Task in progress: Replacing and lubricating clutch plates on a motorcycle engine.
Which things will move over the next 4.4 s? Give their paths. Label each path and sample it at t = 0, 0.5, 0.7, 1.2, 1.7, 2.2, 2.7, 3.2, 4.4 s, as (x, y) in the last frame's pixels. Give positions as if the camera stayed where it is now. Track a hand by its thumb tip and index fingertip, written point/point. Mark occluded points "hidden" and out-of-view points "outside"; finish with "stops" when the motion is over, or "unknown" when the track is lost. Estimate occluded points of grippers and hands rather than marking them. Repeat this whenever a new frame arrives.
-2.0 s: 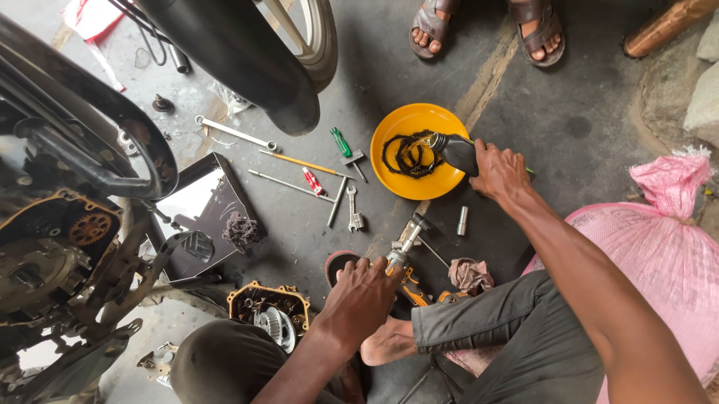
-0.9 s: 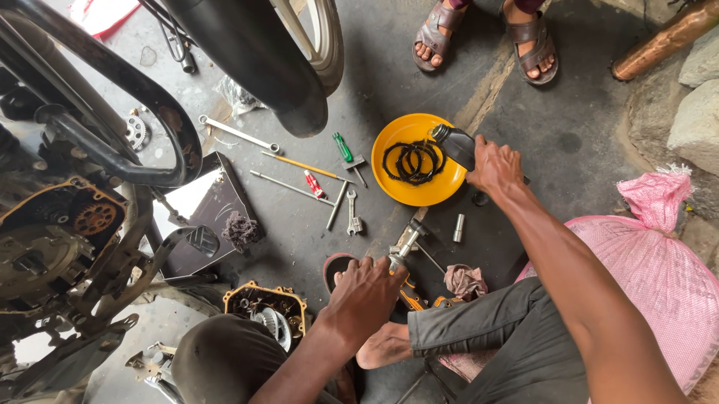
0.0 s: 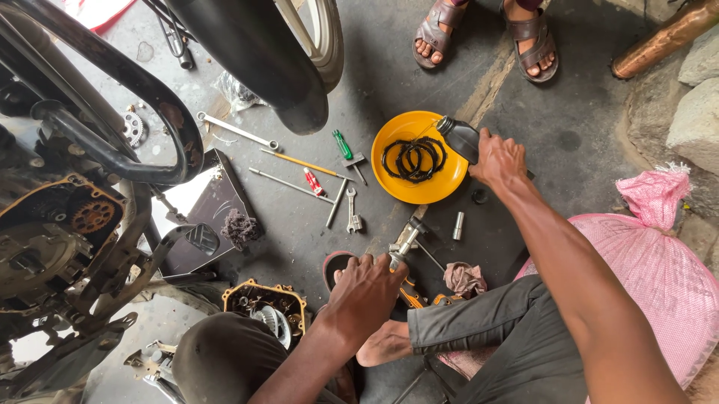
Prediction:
black oil bottle with green label: (466, 143) (476, 141) (477, 141) (490, 146) (495, 163) (485, 172) (484, 161) (472, 149) (449, 165)
right hand: (473, 170)/(486, 132) (479, 170)/(496, 132) (481, 170)/(499, 132) (494, 176)/(510, 139) (499, 191)/(516, 156) (489, 202)/(505, 162) (490, 189)/(505, 154) (479, 179)/(493, 140) (465, 193)/(471, 159)

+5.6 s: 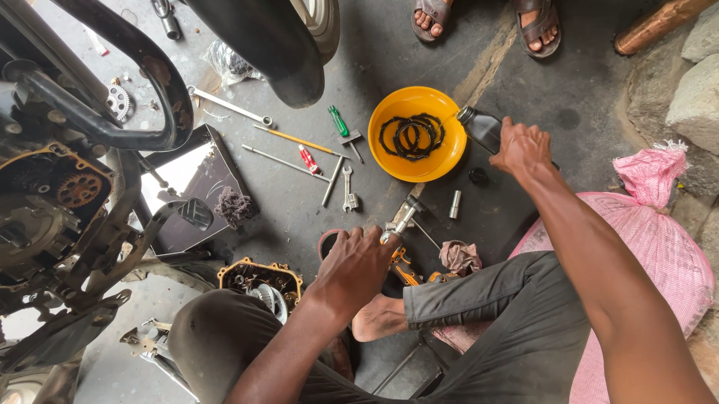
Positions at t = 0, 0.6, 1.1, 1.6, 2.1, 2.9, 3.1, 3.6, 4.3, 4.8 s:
black oil bottle with green label: (486, 132) (465, 118) (457, 115) (478, 114) (487, 128) (492, 139) (483, 143) (419, 175) (368, 199) (362, 216)
black bottle cap: (477, 176) (477, 176) (477, 176) (477, 176) (477, 176) (477, 176) (477, 176) (477, 176) (478, 187) (494, 177)
left hand: (383, 259)/(392, 240) (380, 258)/(388, 240) (378, 258)/(388, 240) (376, 258)/(389, 239) (383, 270)/(390, 242) (375, 265)/(378, 238) (378, 265)/(380, 238) (436, 230)/(396, 198) (380, 210)/(359, 199) (381, 237)/(350, 215)
right hand: (492, 162)/(509, 126) (472, 147)/(487, 106) (469, 141)/(479, 100) (484, 144)/(500, 105) (493, 159)/(512, 120) (482, 161)/(521, 119) (471, 162)/(507, 130) (405, 198)/(435, 183) (468, 191)/(472, 183) (483, 173)/(493, 164)

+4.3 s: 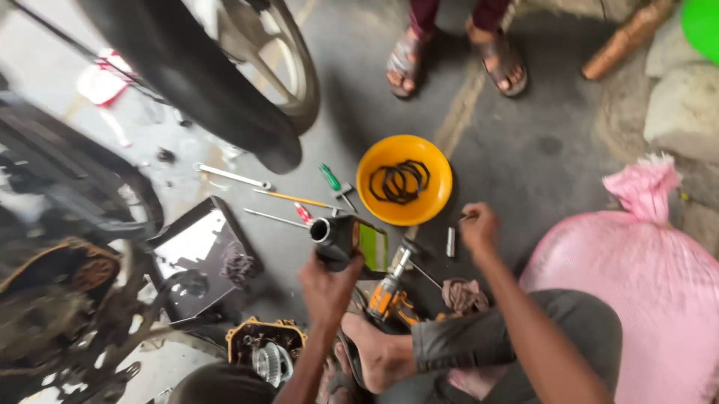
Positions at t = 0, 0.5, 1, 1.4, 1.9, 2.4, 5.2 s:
black oil bottle with green label: (348, 244) (334, 263) (345, 279) (365, 272) (364, 283) (366, 282) hidden
black bottle cap: (469, 215) (484, 203) (368, 244) (373, 248) (380, 254) (380, 246) hidden
left hand: (359, 253)/(340, 244) (354, 281)/(324, 262) (366, 301)/(329, 276) (381, 298)/(345, 264) (379, 310)/(345, 278) (380, 307)/(348, 283) unknown
right hand: (455, 222)/(457, 213) (468, 202)/(477, 193) (368, 287)/(336, 261) (358, 306)/(336, 268) (335, 327)/(332, 286) (359, 305)/(351, 259) (407, 267)/(371, 248)

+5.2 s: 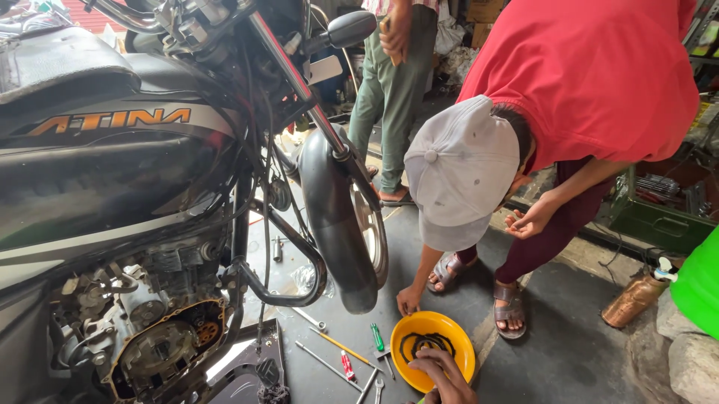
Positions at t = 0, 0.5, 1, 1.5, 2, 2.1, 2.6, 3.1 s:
right hand: (441, 393)/(416, 365) (425, 390)/(401, 377) (436, 400)/(418, 377) (436, 402)/(418, 385) outside/(437, 403) outside/(441, 400) outside outside

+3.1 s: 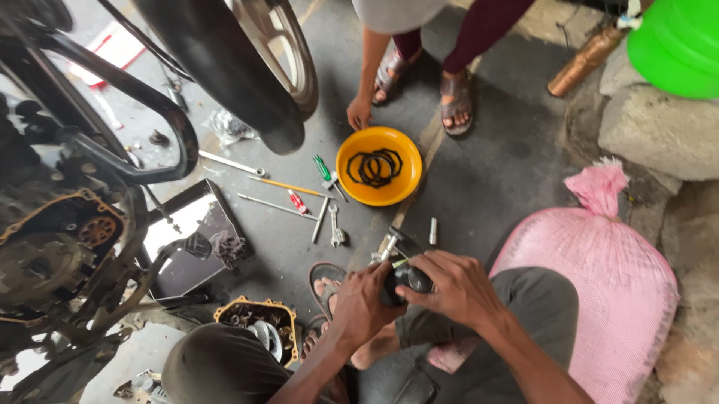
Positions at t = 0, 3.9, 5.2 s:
black oil bottle with green label: (399, 283) outside hidden
black bottle cap: (418, 278) outside hidden
right hand: (399, 288)/(414, 261) (691, 122)/outside (470, 243)/(467, 228)

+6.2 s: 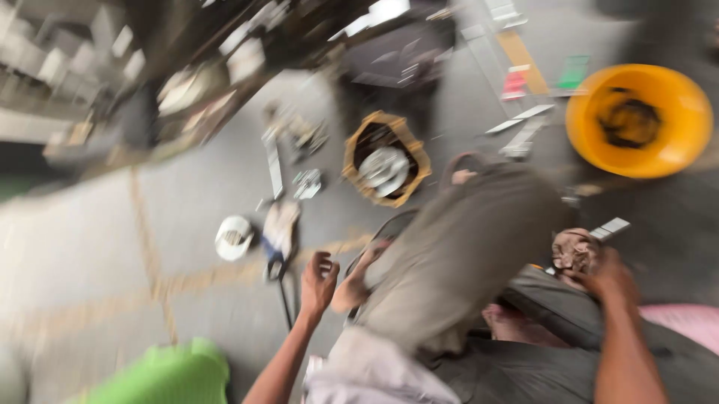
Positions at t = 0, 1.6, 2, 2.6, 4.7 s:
crumpled pinkish rag: (574, 252) hidden hidden outside hidden
left hand: (336, 264)/(328, 256) (483, 168)/(475, 123) outside outside (573, 142)/(617, 58)

